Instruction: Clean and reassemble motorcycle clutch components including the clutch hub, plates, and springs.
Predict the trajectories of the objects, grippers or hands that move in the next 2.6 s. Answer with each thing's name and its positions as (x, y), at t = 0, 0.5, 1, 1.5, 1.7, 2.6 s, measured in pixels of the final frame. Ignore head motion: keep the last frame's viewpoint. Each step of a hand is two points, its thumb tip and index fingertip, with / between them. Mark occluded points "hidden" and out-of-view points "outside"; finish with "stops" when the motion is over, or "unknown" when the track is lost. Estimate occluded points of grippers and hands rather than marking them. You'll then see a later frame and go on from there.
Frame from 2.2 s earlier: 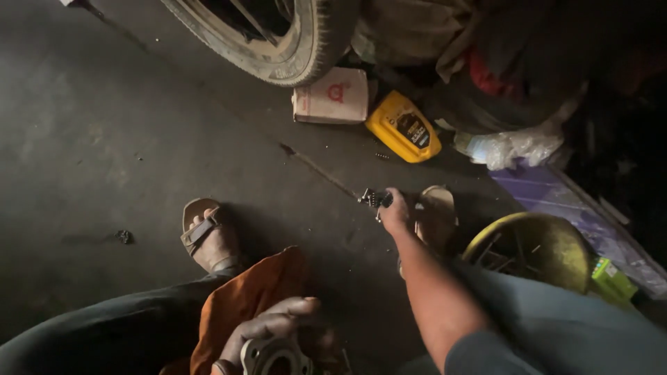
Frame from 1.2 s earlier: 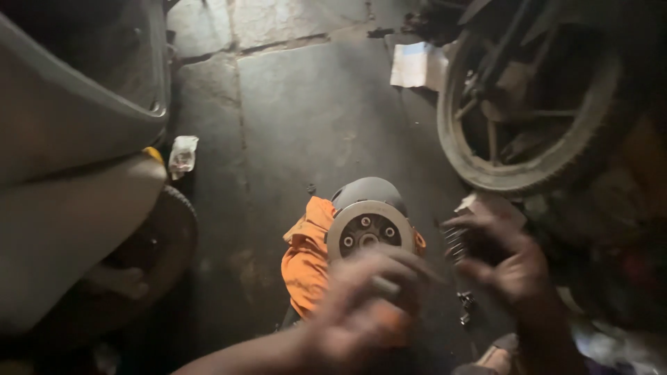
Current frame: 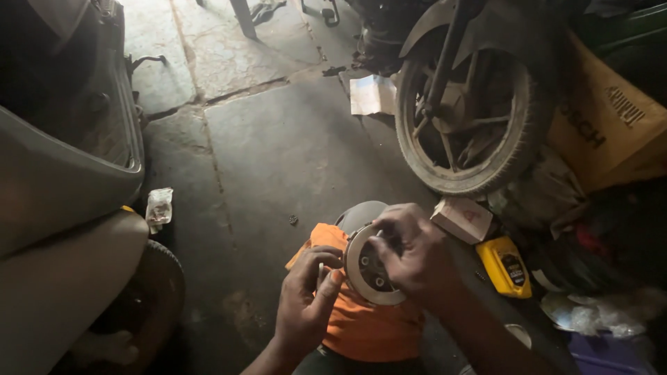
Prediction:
bunch of clutch coil springs: (384, 237) (390, 259) (384, 260) (378, 261) (380, 258) (378, 268)
right hand: (376, 241)/(382, 226) (391, 239)/(392, 227) (382, 289)/(380, 249) (384, 263)/(382, 243) (383, 251)/(385, 240) (379, 275)/(374, 251)

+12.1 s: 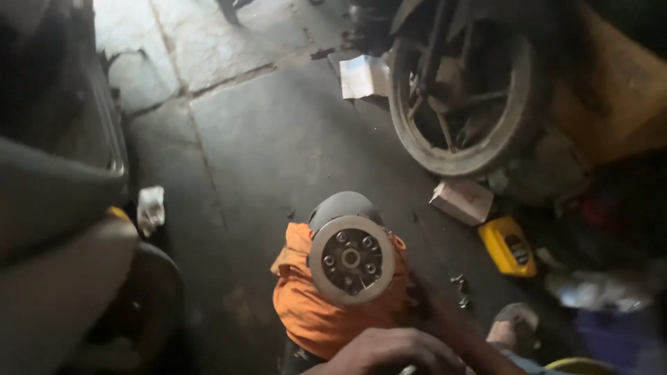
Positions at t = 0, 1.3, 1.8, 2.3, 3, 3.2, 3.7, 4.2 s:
round clutch hub and plate assembly: (351, 258) (325, 247) (375, 228) (497, 233) (465, 272) (462, 269) stops
star-shaped clutch lifter plate: (409, 370) (401, 247) (454, 210) (566, 210) (615, 247) (570, 243) (506, 272) (509, 265)
left hand: (420, 374)/(433, 374) (315, 230)/(315, 236) (367, 214)/(367, 212) (496, 220)/(506, 206) (476, 240)/(486, 224) (473, 241)/(480, 220) (472, 242)/(483, 220) (473, 236)/(484, 224)
right hand: (409, 306)/(411, 269) (413, 244)/(389, 240) (443, 247)/(452, 217) (582, 222)/(574, 218) (661, 255)/(604, 235) (593, 265)/(557, 252) (513, 269)/(529, 248) (499, 293)/(519, 247)

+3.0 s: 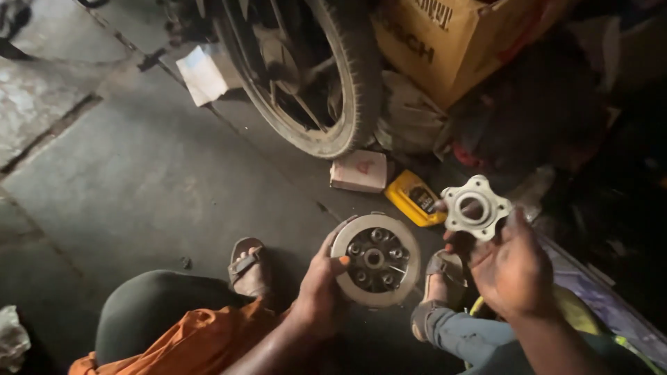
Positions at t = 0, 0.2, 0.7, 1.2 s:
star-shaped clutch lifter plate: (474, 207) (429, 228) (377, 289) (372, 285)
right hand: (513, 204)/(463, 196) (450, 253)/(424, 237) (384, 279)/(392, 250) (370, 325)/(378, 259)

